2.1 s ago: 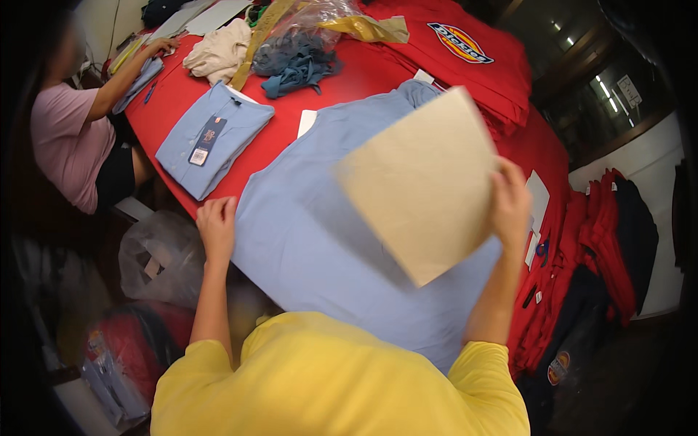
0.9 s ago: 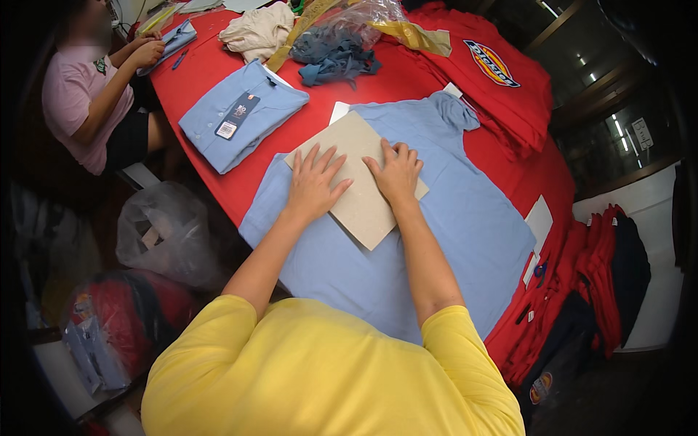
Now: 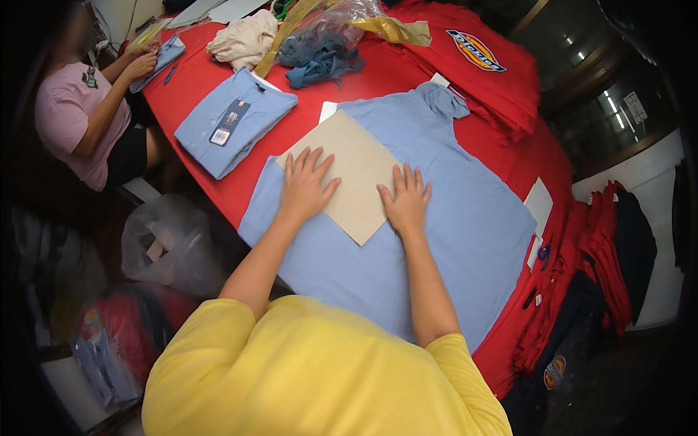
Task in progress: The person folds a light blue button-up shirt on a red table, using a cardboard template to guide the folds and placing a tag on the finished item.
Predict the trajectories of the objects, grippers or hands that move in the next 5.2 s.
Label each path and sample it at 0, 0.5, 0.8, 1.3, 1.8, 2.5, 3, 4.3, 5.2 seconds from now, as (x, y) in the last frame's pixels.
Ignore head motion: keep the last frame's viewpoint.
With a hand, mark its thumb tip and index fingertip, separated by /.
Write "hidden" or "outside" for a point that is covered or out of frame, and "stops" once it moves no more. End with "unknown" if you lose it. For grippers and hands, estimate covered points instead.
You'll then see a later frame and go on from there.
tan cardboard sheet: (349, 177) (312, 138) stops
light blue button-up shirt: (390, 223) (390, 223) (390, 223) (390, 223) (390, 223) (390, 223) (392, 221) (382, 235) (377, 222)
right hand: (380, 187)/(398, 167) (382, 185)/(400, 166) (381, 187)/(398, 166) (380, 188)/(398, 167) (435, 213)/(450, 198) (483, 269)/(498, 262) (447, 173)/(454, 161) (361, 150)/(367, 139) (346, 112)/(348, 114)

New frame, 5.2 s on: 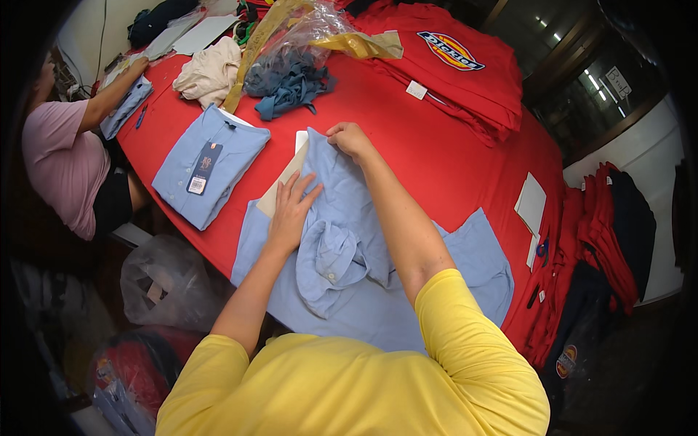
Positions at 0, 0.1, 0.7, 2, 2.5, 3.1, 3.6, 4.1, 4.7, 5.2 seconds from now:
light blue button-up shirt: (369, 251) (368, 252) (380, 272) (383, 282) (382, 279) (384, 272) (380, 276) (378, 277) (393, 249) (412, 261)
left hand: (305, 207)/(320, 185) (303, 205)/(316, 186) (314, 207)/(318, 190) (298, 221)/(309, 198) (305, 221)/(305, 204) (304, 224)/(303, 204) (303, 224)/(300, 204) (308, 221)/(307, 200) (305, 192)/(299, 177) (310, 187)/(310, 169)
right hand: (323, 137)/(324, 139) (326, 147)/(327, 144) (490, 236)/(486, 223) (472, 299)/(486, 287) (348, 293)/(346, 284) (444, 276)/(447, 266) (454, 264)/(457, 259) (298, 337)/(289, 328) (427, 239)/(434, 231) (475, 353)/(478, 349)

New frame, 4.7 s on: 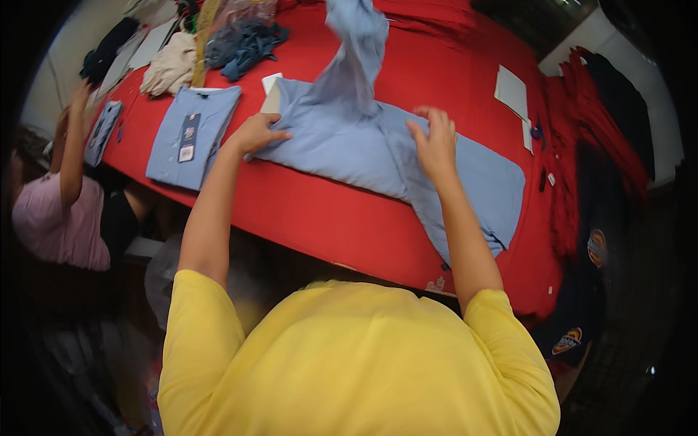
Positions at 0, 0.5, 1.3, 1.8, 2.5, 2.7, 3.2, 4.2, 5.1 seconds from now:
light blue button-up shirt: (382, 153) (408, 161) (393, 169) (407, 163) (383, 155) (380, 149) (359, 139) (395, 152) (398, 163)
left hand: (283, 128)/(275, 120) (287, 124)/(282, 109) (279, 112)/(273, 106) (282, 110)/(275, 104) (288, 112)/(280, 105) (288, 113)/(281, 106) (292, 122)/(289, 107) (272, 126)/(281, 122) (431, 179)/(440, 159)
right hand: (409, 128)/(414, 120) (501, 243)/(503, 239) (501, 185)/(513, 178) (487, 163)/(490, 160) (458, 205)/(457, 209) (401, 194)/(401, 191) (380, 50)/(369, 44) (450, 191)/(446, 188) (505, 216)/(516, 219)

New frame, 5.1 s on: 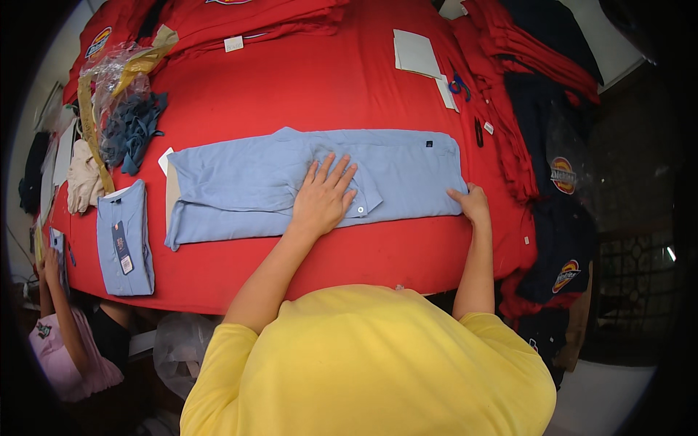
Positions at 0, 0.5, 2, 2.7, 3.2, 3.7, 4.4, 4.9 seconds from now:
light blue button-up shirt: (316, 183) (280, 184) (279, 184) (275, 185) (288, 189) (275, 191) (275, 191) (285, 192)
left hand: (351, 191)/(353, 166) (309, 164)/(311, 144) (344, 121)/(341, 110) (356, 145)/(342, 145) (328, 183)/(311, 178) (325, 228)/(303, 222) (340, 187)/(329, 178) (390, 150)/(375, 135)
right hand: (450, 188)/(465, 184) (338, 211)/(323, 201) (381, 160)/(379, 155) (370, 183)/(363, 179) (372, 180)/(368, 169) (333, 176)/(340, 171) (354, 185)/(340, 175) (387, 190)/(381, 178)

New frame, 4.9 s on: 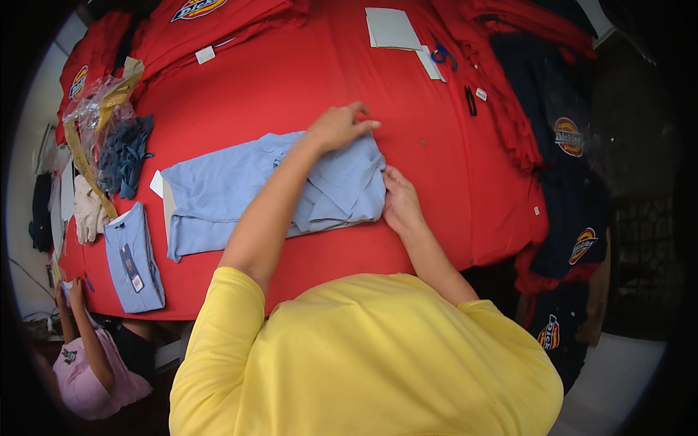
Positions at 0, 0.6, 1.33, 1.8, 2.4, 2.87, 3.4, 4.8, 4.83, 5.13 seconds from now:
light blue button-up shirt: (275, 191) (273, 186) (266, 190) (268, 192) (267, 191) (263, 194) (259, 196) (259, 194) stops
left hand: (375, 132)/(360, 119) (278, 120)/(279, 118) (291, 191)/(281, 185) (284, 204)/(280, 194) (297, 155)/(285, 155) (265, 126)/(252, 131) (295, 225)/(279, 225) (279, 166)/(283, 150) (281, 167)/(284, 151) (288, 186)/(281, 164)
right hand: (379, 175)/(372, 163) (382, 177)/(384, 172) (371, 199)/(378, 184) (379, 212)/(369, 203) (377, 179)/(376, 172) (362, 188)/(364, 184) (283, 147)/(281, 137) (289, 178)/(281, 166) (300, 177)/(290, 166) (363, 190)/(357, 179)

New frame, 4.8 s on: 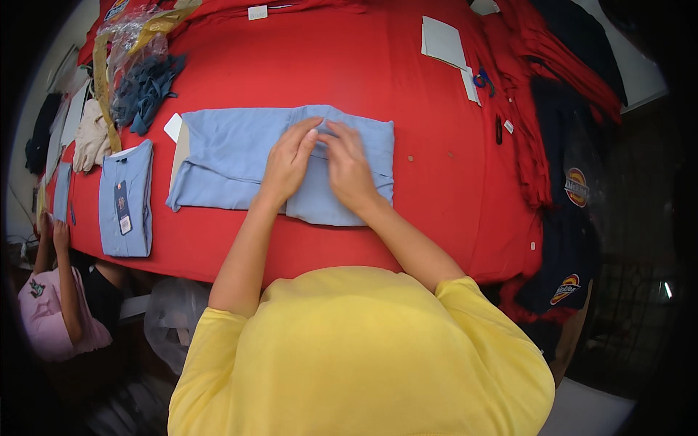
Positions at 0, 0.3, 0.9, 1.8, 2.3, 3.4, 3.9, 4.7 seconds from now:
light blue button-up shirt: (284, 162) (286, 162) (287, 164) (288, 160) (287, 162) (286, 163) (283, 161) (227, 148)
left hand: (313, 141)/(319, 126) (313, 162)/(312, 139) (313, 193)/(309, 184) (320, 104)/(312, 94) (326, 172)/(323, 144) (301, 187)/(307, 165) (371, 190)/(349, 150) (183, 144)/(176, 144)
right hand: (327, 156)/(321, 143) (384, 185)/(381, 173) (391, 187)/(390, 185) (379, 128)/(394, 122) (393, 180)/(396, 178) (404, 182)/(401, 175) (388, 150)/(378, 159) (323, 182)/(314, 177)

